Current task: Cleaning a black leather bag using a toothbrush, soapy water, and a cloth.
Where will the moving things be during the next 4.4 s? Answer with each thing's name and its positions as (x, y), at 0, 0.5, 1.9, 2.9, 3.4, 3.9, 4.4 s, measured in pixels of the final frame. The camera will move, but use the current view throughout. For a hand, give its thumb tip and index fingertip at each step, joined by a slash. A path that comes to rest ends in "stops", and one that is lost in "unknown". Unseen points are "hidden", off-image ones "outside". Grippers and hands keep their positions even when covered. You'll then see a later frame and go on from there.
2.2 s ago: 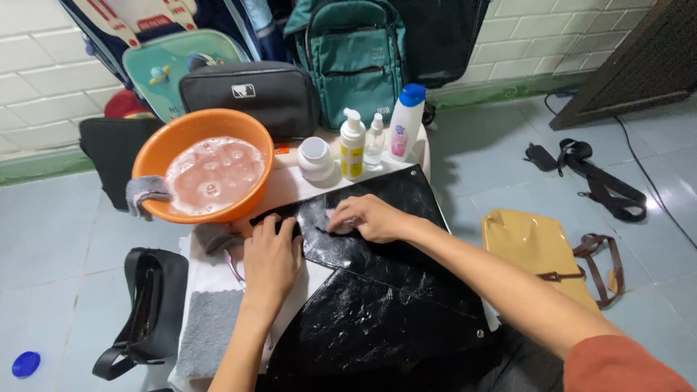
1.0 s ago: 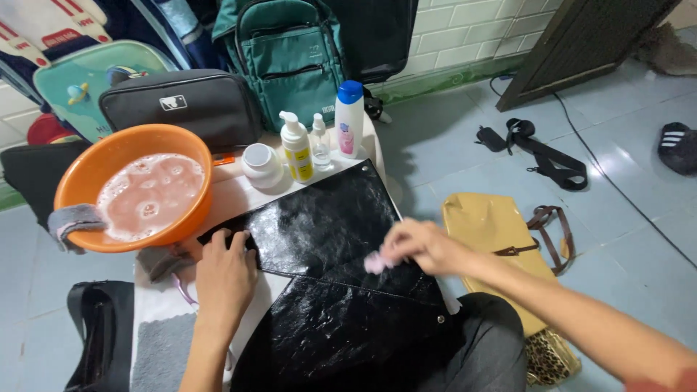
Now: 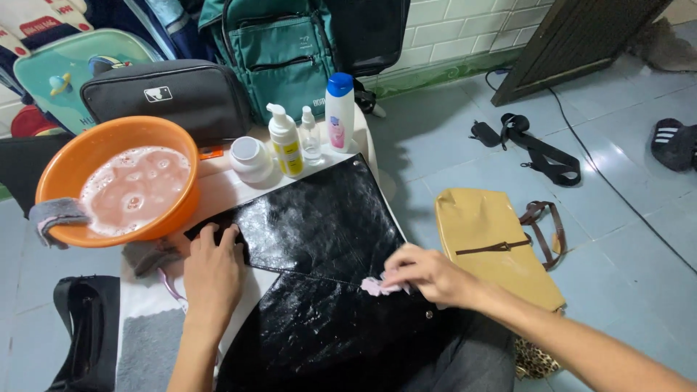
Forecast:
pink and grey cleaning cloth: (382, 286) (416, 264) (258, 358) (165, 177) (158, 162) (131, 157) (147, 175)
left hand: (240, 249)/(233, 228) outside outside/(299, 387) (135, 174)/(133, 175) (165, 166)/(157, 173) (138, 157)/(141, 159) (137, 171)/(134, 174)
right hand: (408, 280)/(385, 287) (435, 268)/(417, 260) (292, 391)/(249, 378) (178, 162)/(178, 156) (171, 164)/(179, 174) (155, 170)/(118, 145) (147, 156)/(145, 151)

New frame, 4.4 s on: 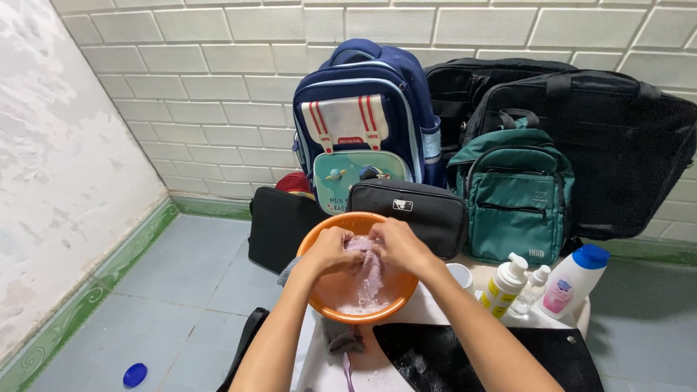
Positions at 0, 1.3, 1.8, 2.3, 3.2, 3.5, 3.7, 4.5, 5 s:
pink and grey cleaning cloth: (366, 261) (358, 260) (351, 253) (354, 267) (353, 257) (349, 255) (350, 252) (348, 252) (344, 253)
left hand: (361, 257)/(355, 255) (341, 243)/(344, 241) (333, 251)/(338, 251) (333, 248)/(332, 248) (358, 247)/(352, 236) (348, 243)/(346, 232) (329, 255)/(329, 244) (340, 259)/(327, 244) (344, 235)/(343, 238)
right hand: (374, 249)/(373, 243) (377, 249)/(376, 247) (370, 251)/(366, 249) (368, 240)/(369, 241) (355, 218)/(346, 233) (360, 279)/(355, 264) (370, 249)/(371, 246) (364, 259)/(366, 229) (359, 262)/(339, 240)

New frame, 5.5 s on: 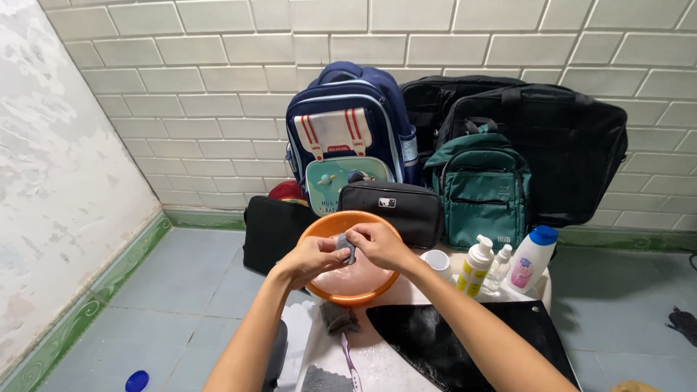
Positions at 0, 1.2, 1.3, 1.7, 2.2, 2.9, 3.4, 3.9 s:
pink and grey cleaning cloth: (345, 247) (345, 237) (346, 236) (345, 237) (351, 231) (344, 221) (253, 186) outside
left hand: (351, 253)/(351, 247) (348, 247)/(345, 252) (341, 248)/(346, 247) (344, 244)/(335, 246) (358, 231)/(336, 246) (333, 214)/(332, 214) (258, 194)/(250, 204) outside
right hand: (352, 235)/(346, 239) (346, 235)/(351, 229) (349, 236)/(357, 231) (347, 249)/(345, 243) (343, 219)/(348, 220) (345, 231)/(348, 238) (341, 143)/(341, 170) (359, 209)/(355, 196)

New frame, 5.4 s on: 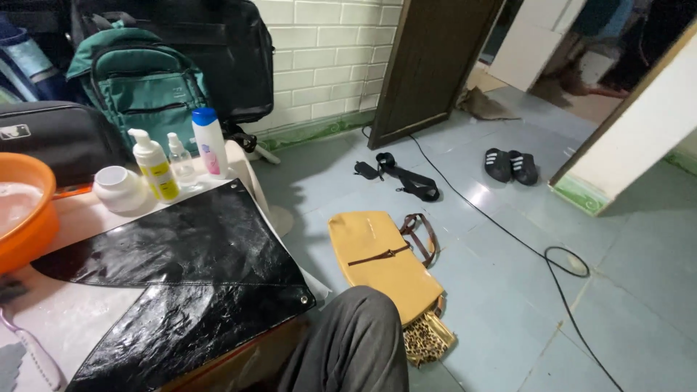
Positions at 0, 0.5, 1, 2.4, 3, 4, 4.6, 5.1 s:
pink and grey cleaning cloth: hidden hidden outside (307, 310) (233, 244) (223, 228) (220, 226) (182, 261)

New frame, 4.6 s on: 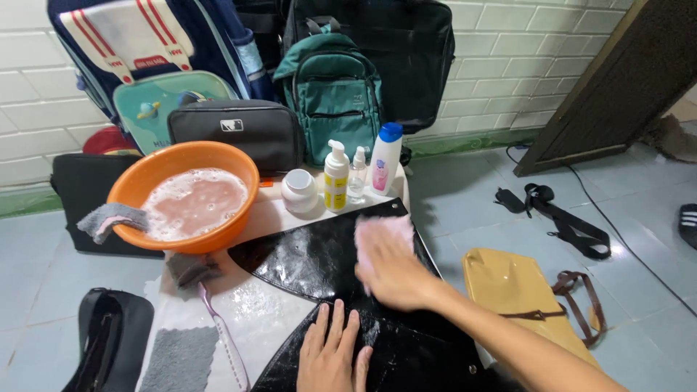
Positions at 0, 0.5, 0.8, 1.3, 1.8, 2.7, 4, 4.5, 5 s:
pink and grey cleaning cloth: (383, 242) (360, 279) (375, 244) (396, 232) (309, 250) (392, 298) (453, 336) (363, 345) (323, 358)
left hand: (369, 353)/(355, 316) (366, 357)/(351, 319) (371, 352)/(354, 321) (372, 353)/(347, 325) (374, 358)/(348, 328) (370, 356)/(339, 328) (363, 355)/(317, 308) (317, 327)/(315, 310) outside
right hand: (363, 274)/(363, 231) (358, 322)/(335, 279) (369, 272)/(351, 242) (379, 252)/(367, 224) (301, 274)/(284, 243) (405, 322)/(371, 304) (442, 360)/(441, 312) outside/(320, 335) outside/(282, 365)

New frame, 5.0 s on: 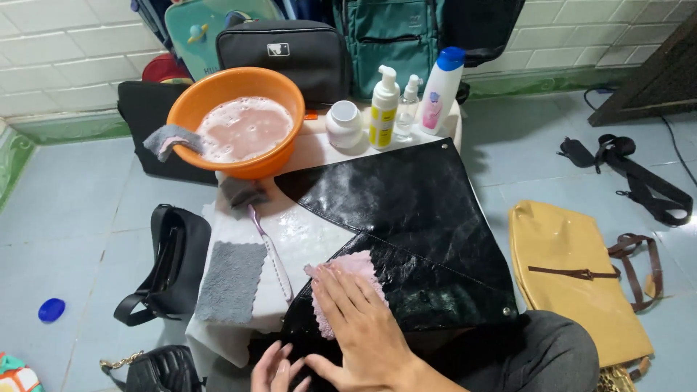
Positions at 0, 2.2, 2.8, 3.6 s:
pink and grey cleaning cloth: (346, 286) (563, 326) (471, 297) (359, 287)
left hand: (284, 341)/(290, 324) (374, 358)/(389, 339) (369, 321)/(448, 318) (306, 355)/(373, 329)
right hand: (328, 354)/(309, 288) (609, 326)/(559, 289) (438, 316)/(425, 275) (363, 330)/(341, 292)

